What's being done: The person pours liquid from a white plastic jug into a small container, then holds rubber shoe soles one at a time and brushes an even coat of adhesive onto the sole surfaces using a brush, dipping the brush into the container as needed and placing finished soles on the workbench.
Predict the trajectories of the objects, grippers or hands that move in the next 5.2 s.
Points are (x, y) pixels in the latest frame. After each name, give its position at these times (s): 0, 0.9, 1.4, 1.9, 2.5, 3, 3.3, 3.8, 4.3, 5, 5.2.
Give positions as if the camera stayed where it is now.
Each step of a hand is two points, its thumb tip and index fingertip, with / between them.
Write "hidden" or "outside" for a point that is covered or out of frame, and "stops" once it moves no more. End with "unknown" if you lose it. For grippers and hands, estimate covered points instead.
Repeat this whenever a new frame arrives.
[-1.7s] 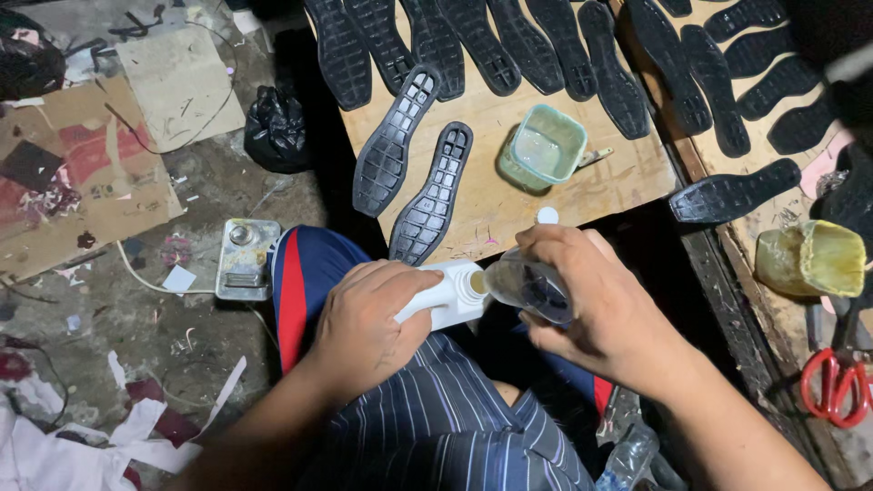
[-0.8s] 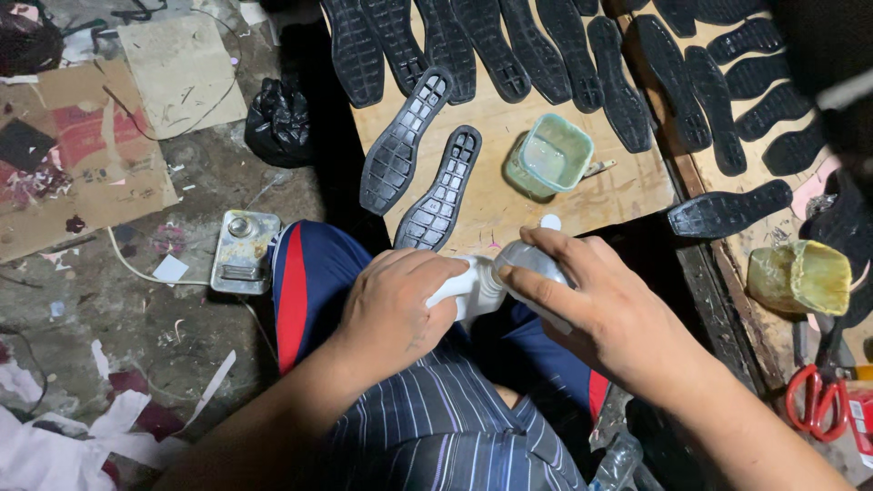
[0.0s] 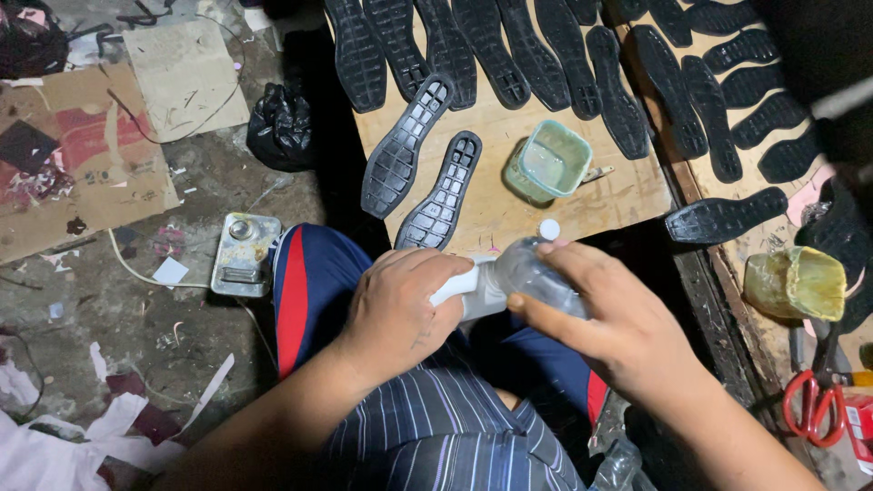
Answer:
white plastic jug: (467, 289) (410, 298) (423, 306) (436, 316) (462, 355) (434, 338) (428, 340) (430, 339) stops
clear plastic cup: (535, 280) (714, 392) outside outside hidden hidden hidden hidden hidden hidden hidden
white screw cap: (548, 229) (548, 229) (548, 229) (548, 229) (552, 230) (474, 305) (457, 321) (464, 326) (459, 330) stops
left hand: (456, 296)/(464, 266) (392, 307)/(401, 284) unknown
right hand: (545, 324)/(516, 303) (664, 410)/(754, 390) outside unknown

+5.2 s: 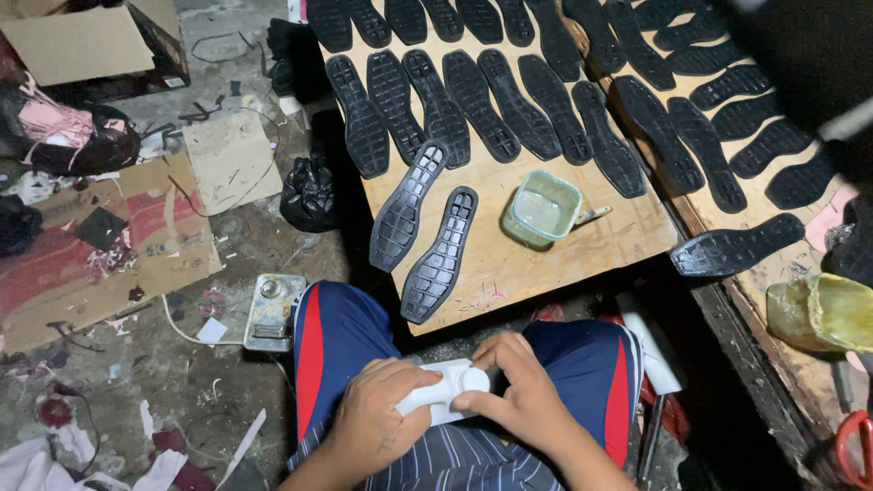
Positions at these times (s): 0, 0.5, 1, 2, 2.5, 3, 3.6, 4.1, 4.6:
white plastic jug: (442, 390) (438, 386) (459, 365) outside outside outside outside stops
white screw cap: (473, 381) (465, 371) (475, 344) outside outside outside hidden hidden hidden
left hand: (425, 409)/(433, 379) (420, 398)/(425, 368) (450, 385)/(449, 356) (492, 437)/(501, 425) (414, 389)/(406, 392) (427, 389)/(418, 390) (422, 385)/(414, 386) stops
right hand: (460, 404)/(473, 366) (460, 393)/(463, 363) (489, 379)/(496, 351) outside outside outside outside outside outside

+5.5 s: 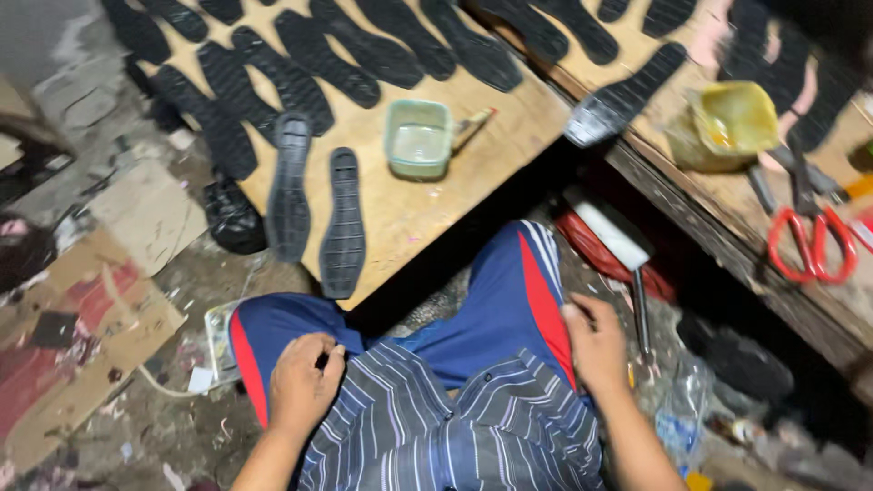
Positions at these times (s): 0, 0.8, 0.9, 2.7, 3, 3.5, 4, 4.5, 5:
left hand: (342, 345)/(332, 347) (300, 342)/(347, 295) (283, 332)/(351, 286) (361, 302)/(366, 262) (227, 320)/(336, 266) (166, 311)/(281, 256) (232, 290)/(296, 255) (180, 304)/(258, 232) (147, 389)/(324, 237)
right hand: (567, 303)/(573, 293) (368, 369)/(354, 360) (383, 373)/(368, 366) (403, 360)/(409, 356) (380, 369)/(385, 353) (360, 351)/(356, 339) (349, 297)/(357, 294) (361, 319)/(353, 272) (354, 381)/(363, 367)

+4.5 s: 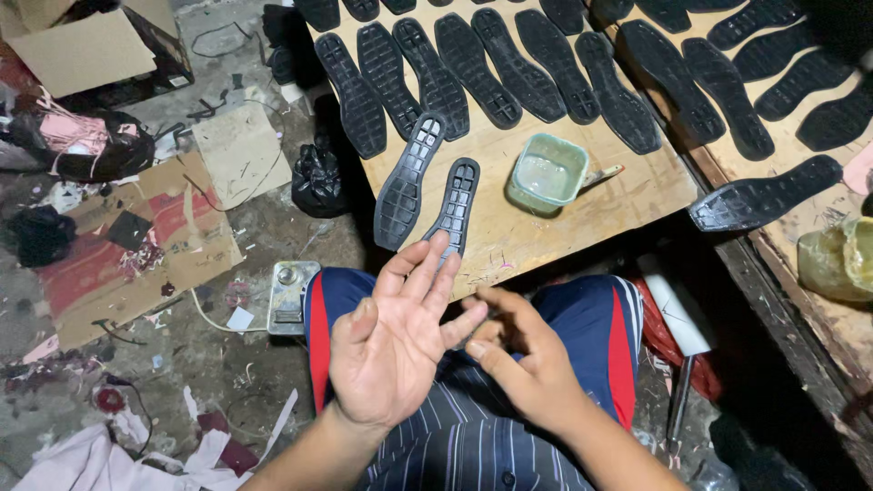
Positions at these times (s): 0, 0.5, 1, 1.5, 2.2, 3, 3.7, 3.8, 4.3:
pale green square container: (547, 173) (547, 173) (547, 173) (547, 173) (547, 173) (547, 173) (547, 173) (548, 190) (531, 202)
brush with red-tipped handle: (602, 176) (602, 176) (602, 176) (602, 176) (602, 176) (602, 176) (625, 178) (626, 184) (657, 203)
left hand: (364, 300)/(426, 245) (393, 402)/(499, 275) (394, 385)/(487, 274) (363, 362)/(470, 273) (416, 405)/(497, 306) (390, 319)/(436, 251) (524, 221)/(509, 149) (532, 225)/(516, 149) (519, 236)/(508, 160)
right hand: (480, 350)/(481, 302) (459, 407)/(465, 394) (460, 402)/(460, 390) (464, 405)/(456, 396) (461, 410)/(454, 394) (503, 319)/(504, 322) (618, 154)/(589, 165) (622, 163)/(593, 172) (669, 185)/(639, 185)

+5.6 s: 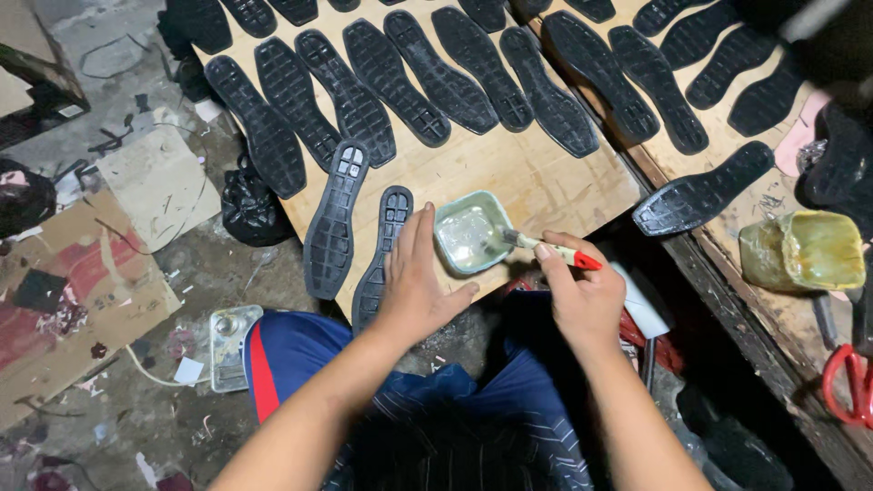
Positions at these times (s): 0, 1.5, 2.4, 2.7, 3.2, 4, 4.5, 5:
pale green square container: (472, 233) (476, 256) stops
brush with red-tipped handle: (548, 250) (546, 280) (454, 482) (490, 447) (607, 343) (596, 369) (574, 408) (578, 371)
black rubber shoe sole: (334, 220) (346, 357) (391, 367) (387, 370) (416, 321) (406, 371) (401, 379) (390, 382)
left hand: (462, 283)/(418, 209) (307, 333)/(373, 287) (361, 391)/(397, 300) (360, 382)/(397, 297) (428, 317)/(436, 250) (400, 363)/(447, 296) (392, 364)/(437, 290) (387, 361)/(436, 295)
right hand: (543, 253)/(545, 241) (584, 254)/(558, 251) (504, 340)/(508, 319) (520, 329)/(527, 312) (571, 298)/(565, 284) (538, 311)/(537, 295) (527, 330)/(530, 311) (521, 318)/(522, 303)

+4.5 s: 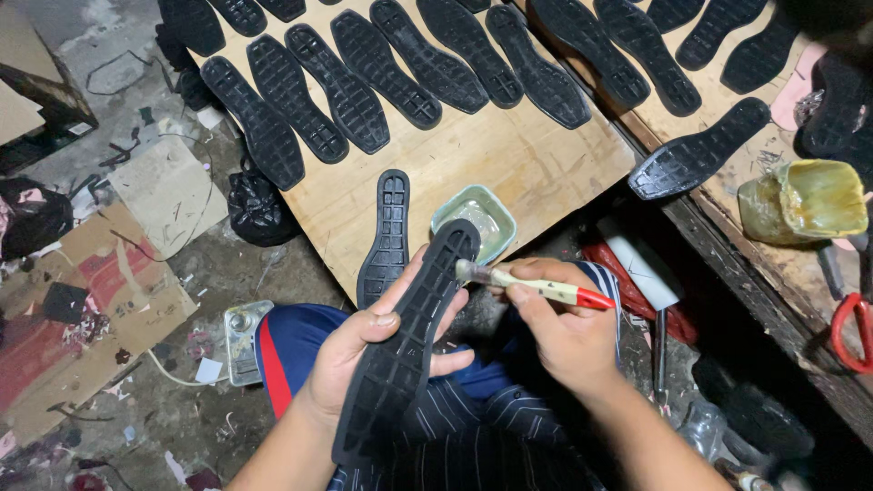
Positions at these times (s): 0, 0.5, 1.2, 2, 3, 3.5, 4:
brush with red-tipped handle: (535, 285) (537, 266) (576, 263) (527, 291) (512, 235) (548, 266) (498, 309)
black rubber shoe sole: (405, 341) (395, 345) (378, 316) (385, 348) (352, 349) (391, 342) (400, 342)
left hand: (392, 319)/(434, 254) (388, 318)/(434, 259) (364, 295)/(407, 235) (360, 328)/(425, 265) (325, 319)/(384, 265) (374, 318)/(409, 249) (385, 332)/(419, 254)
right hand: (523, 285)/(525, 266) (517, 275)/(517, 260) (546, 278)/(542, 261) (507, 290)/(513, 270) (506, 245)/(507, 230) (550, 266)/(548, 246) (487, 312)/(492, 289)

